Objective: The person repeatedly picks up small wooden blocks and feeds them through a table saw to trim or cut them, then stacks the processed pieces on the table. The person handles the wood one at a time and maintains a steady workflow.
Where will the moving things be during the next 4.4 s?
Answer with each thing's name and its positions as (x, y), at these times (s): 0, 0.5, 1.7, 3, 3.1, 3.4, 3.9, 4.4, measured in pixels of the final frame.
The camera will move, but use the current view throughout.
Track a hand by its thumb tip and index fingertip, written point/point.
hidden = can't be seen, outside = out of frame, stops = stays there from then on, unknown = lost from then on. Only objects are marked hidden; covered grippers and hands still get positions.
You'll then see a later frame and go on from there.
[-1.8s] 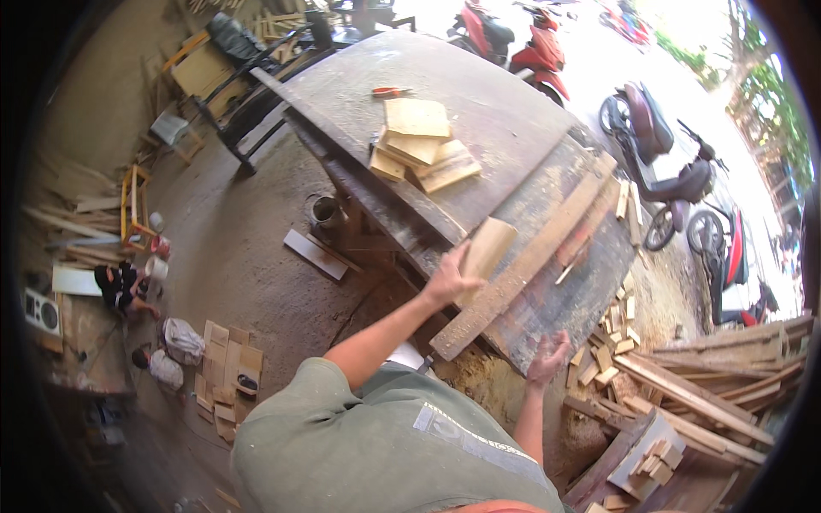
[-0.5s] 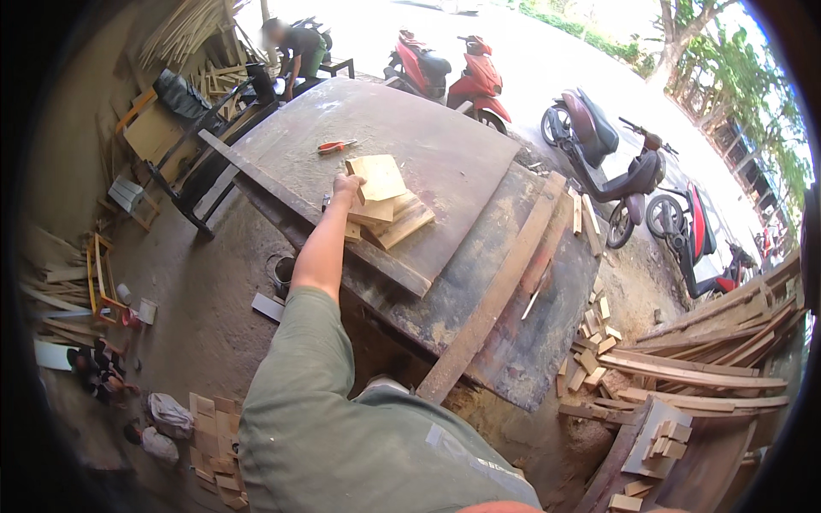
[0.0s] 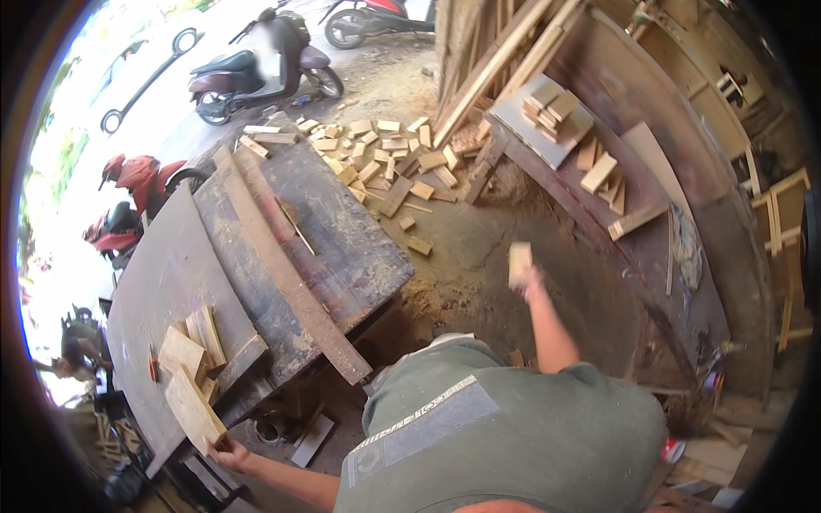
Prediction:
pair of narrow wooden blocks: (520, 264) (588, 157) stops
pale wooden board: (194, 409) (241, 398) (354, 306) (307, 252) (308, 252) (302, 242) (290, 223) (281, 212)
left hand: (203, 440)/(203, 432) (271, 409)/(258, 413) (379, 336)/(354, 311) (319, 289)/(303, 257) (318, 288)/(302, 256) (313, 278)/(297, 248) (303, 259)/(287, 231) (293, 245)/(280, 219)
right hand: (525, 263)/(519, 265) (543, 158)/(540, 158) (403, 314)/(382, 292) (359, 256)/(338, 237) (359, 255)/(337, 236) (351, 245)/(330, 228) (337, 228)/(319, 211) (328, 215)/(310, 199)

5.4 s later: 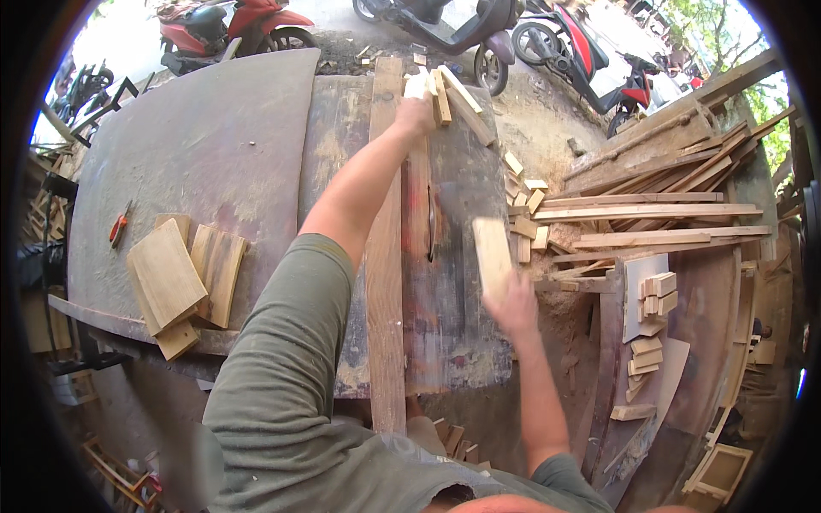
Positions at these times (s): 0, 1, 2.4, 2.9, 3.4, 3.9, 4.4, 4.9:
pale wooden board: (493, 255) (419, 307) hidden (417, 219) (415, 196) (415, 109) (339, 154) (299, 236)
narrow wooden block: (417, 92) (307, 236) (307, 236) (307, 236) (307, 236) (307, 236) (307, 236) (311, 243)
left hand: (422, 111)/(419, 96) (405, 339)/(409, 290) unknown
right hand: (484, 295)/(511, 267) (424, 334)/(425, 311) (481, 309)/(505, 292) (481, 309)/(505, 293) (484, 310)/(507, 295) (488, 315)/(510, 300) (489, 312)/(509, 298) (492, 306)/(524, 288)

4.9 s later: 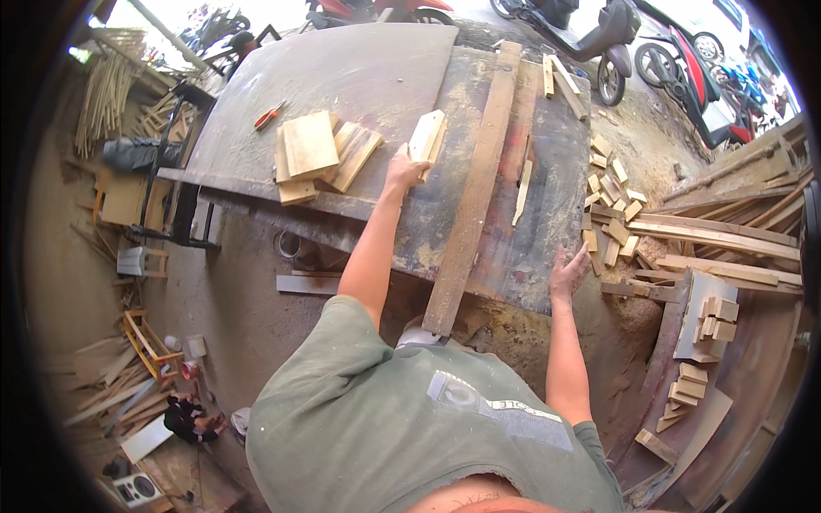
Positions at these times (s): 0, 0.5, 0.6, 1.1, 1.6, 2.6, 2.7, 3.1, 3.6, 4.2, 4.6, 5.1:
pale wooden board: (426, 137) (555, 296) (572, 313) (638, 402) (685, 393) stops
pale straight-grained wooden board: (310, 142) (310, 142) (310, 142) (319, 133) (331, 167) (602, 262) (592, 264) (494, 259) (502, 231) (510, 199) (514, 178) (518, 153)
narrow wooden block: (434, 146) (541, 282) (562, 299) (636, 399) (682, 405) stops
left hand: (431, 168)/(413, 145) (480, 306)/(489, 264) (424, 226)/(419, 195) (317, 146)/(285, 146) (305, 192)/(302, 183) (461, 299)/(458, 290) (457, 298)/(455, 290) (465, 289)/(468, 250) (465, 257)/(483, 221) (476, 229)/(485, 201) (483, 208)/(493, 178) (491, 181)/(500, 156)
right hand: (561, 247)/(592, 242) (537, 302)/(541, 290) (556, 319)/(556, 309) (646, 400)/(648, 401) (620, 329)/(627, 323) (589, 271)/(609, 265) (587, 282)/(611, 273) (494, 290)/(520, 264) (513, 273)/(520, 247) (523, 243)/(529, 218) (529, 222)/(534, 198) (536, 197)/(540, 174)

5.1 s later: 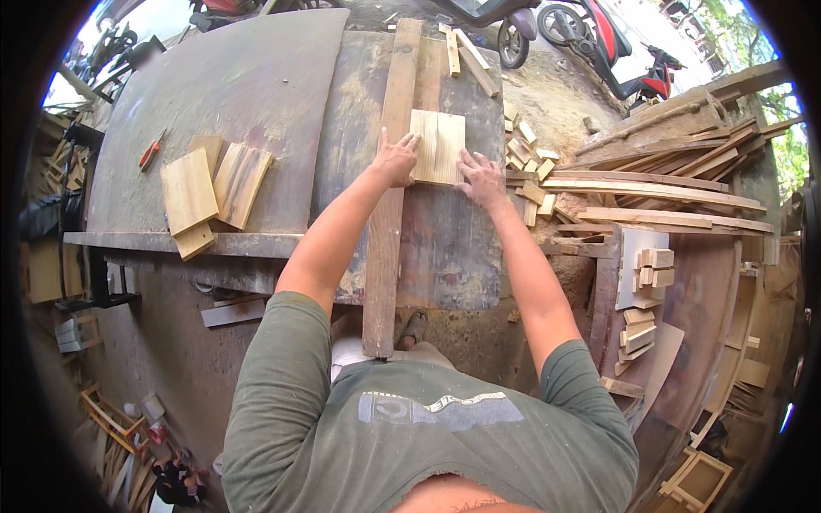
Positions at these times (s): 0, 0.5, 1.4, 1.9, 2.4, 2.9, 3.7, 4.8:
pale straight-grained wooden board: (436, 147) (464, 117) (417, 242) (426, 228) (431, 225) (441, 215) (448, 177) (440, 81)
narrow pale wooden block: hidden (430, 110) (370, 88) (322, 129) stops
left hand: (408, 180)/(413, 150) (413, 138)/(426, 106) (359, 96)/(358, 86) (402, 250)/(405, 206) (401, 246)/(410, 201) (401, 235)/(410, 186) (401, 201)/(412, 154) (410, 119)/(421, 86)
right hand: (459, 188)/(459, 162) (480, 154)/(480, 134) (414, 294)/(426, 267) (427, 254)/(425, 231) (423, 245)/(424, 224) (473, 230)/(501, 216) (470, 239)/(499, 225) (474, 245)/(502, 230)

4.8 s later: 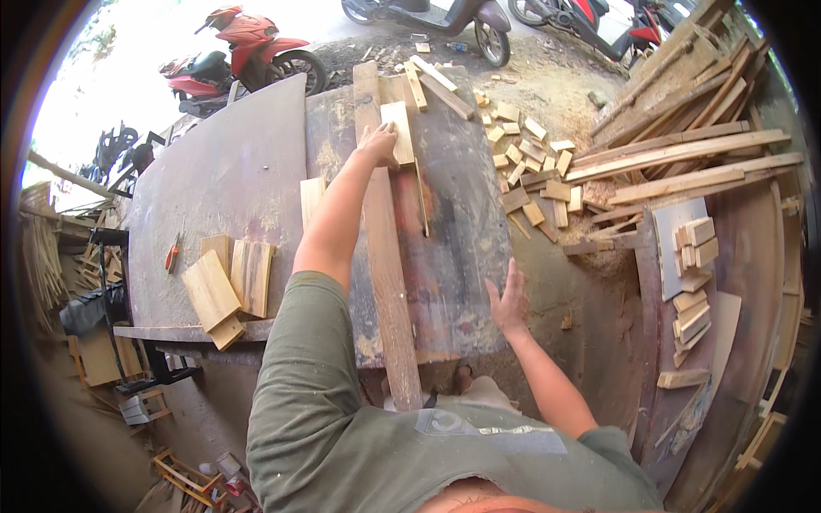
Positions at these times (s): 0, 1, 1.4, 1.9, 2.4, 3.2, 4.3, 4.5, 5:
pale straight-grained wooden board: (398, 132) (325, 198) (319, 206) (513, 298) (574, 349) (685, 282) stops
tan wooden board: (210, 290) (210, 290) (210, 290) (210, 290) (206, 279) (361, 381) (428, 283) (425, 260) (419, 222)
narrow pale wooden block: (312, 200) (312, 200) (322, 216) (489, 301) (575, 359) (692, 288) stops
left hand: (396, 170)/(397, 131) (337, 215)/(303, 201) (329, 242)/(300, 226) (379, 340)/(365, 298) (233, 283)/(195, 299) (350, 418)/(368, 373) (409, 318)/(407, 294) (406, 298)/(403, 279) (403, 264)/(399, 236)
right hand: (489, 284)/(516, 260) (492, 283)/(519, 259) (492, 282)/(522, 256) (482, 354)/(493, 325) (579, 353)/(584, 356) (458, 362)/(455, 336) (461, 314)/(455, 285) (459, 293)/(452, 263) (455, 255)/(446, 225)

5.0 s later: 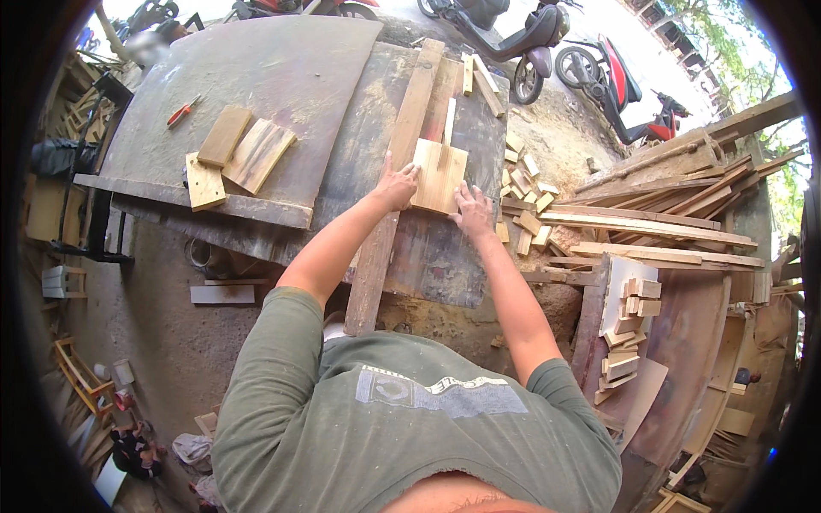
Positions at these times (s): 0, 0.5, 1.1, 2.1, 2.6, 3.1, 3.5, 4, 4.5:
tan wooden board: (437, 176) (444, 153) (473, 140) (406, 247) (413, 215) (416, 202) (418, 190) (422, 175) (424, 161)
narrow tan wooden block: hidden hidden (442, 103) (356, 125) (337, 133) stops
left hand: (406, 205)/(414, 181) (412, 178)/(419, 160) (428, 123)/(446, 107) (348, 130)/(346, 118) (395, 255)/(407, 215) (397, 234)/(411, 197) (398, 222)/(412, 185) (401, 208)/(416, 170) (405, 193)/(420, 155)
right hand: (452, 217)/(457, 189) (458, 193)/(462, 166) (488, 172)/(493, 151) (400, 294)/(420, 267) (419, 251)/(420, 230) (436, 239)/(449, 214) (464, 244)/(493, 234) stops

